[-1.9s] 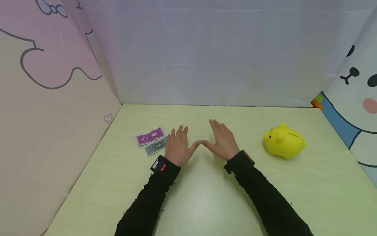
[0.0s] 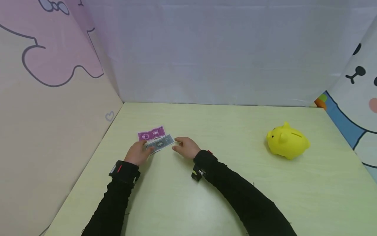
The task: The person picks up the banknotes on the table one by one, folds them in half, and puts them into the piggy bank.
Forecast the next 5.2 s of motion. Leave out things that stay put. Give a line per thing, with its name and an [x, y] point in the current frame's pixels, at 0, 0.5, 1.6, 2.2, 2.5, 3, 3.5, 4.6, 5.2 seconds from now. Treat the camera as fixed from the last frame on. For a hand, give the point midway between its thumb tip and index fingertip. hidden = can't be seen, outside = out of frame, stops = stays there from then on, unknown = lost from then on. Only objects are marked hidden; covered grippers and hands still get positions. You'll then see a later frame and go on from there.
gray banknote: [160, 144] [160, 143] [162, 145] [166, 143] [169, 141] [180, 139] [193, 135] [213, 131] [215, 130]
left hand: [149, 145] [150, 147] [152, 147] [155, 141] [158, 139] [167, 136] [179, 131] [197, 129] [199, 129]
right hand: [173, 143] [173, 143] [173, 143] [177, 140] [181, 139] [193, 138] [206, 135] [227, 133] [229, 132]

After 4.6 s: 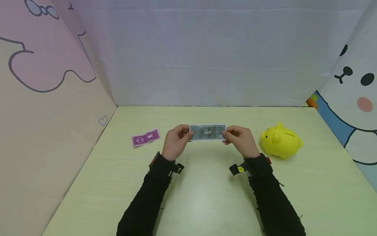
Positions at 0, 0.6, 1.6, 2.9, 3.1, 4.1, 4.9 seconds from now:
left hand: [192, 131] [194, 131] [198, 130] [205, 137] [204, 137] [203, 137] [200, 134]
right hand: [222, 134] [224, 133] [221, 133] [215, 135] stops

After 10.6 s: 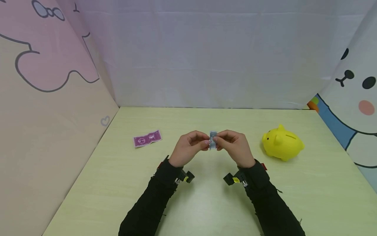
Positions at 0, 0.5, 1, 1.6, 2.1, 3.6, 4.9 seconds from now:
left hand: [208, 141] [210, 142] [210, 143] [210, 143] [209, 143] [213, 147] [211, 146]

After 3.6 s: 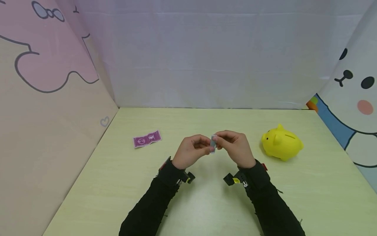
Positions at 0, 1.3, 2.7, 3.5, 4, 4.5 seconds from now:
yellow piggy bank: [282, 144] [282, 144] [282, 144] [281, 143] [274, 145] [266, 146]
right hand: [213, 138] [216, 136] [283, 134] [286, 140] [279, 141] [270, 142]

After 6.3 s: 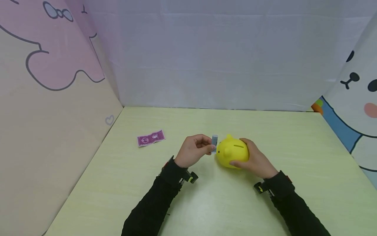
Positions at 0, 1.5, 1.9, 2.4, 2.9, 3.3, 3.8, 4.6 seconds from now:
gray banknote: [214, 144] [215, 145] [216, 146] [217, 145] [219, 144] [220, 146] [222, 146] [222, 149]
yellow piggy bank: [233, 153] [216, 158] stops
left hand: [214, 147] [214, 147] [215, 148] [216, 147] [218, 147] [219, 149] [220, 149] [219, 152]
right hand: [235, 150] [218, 156] stops

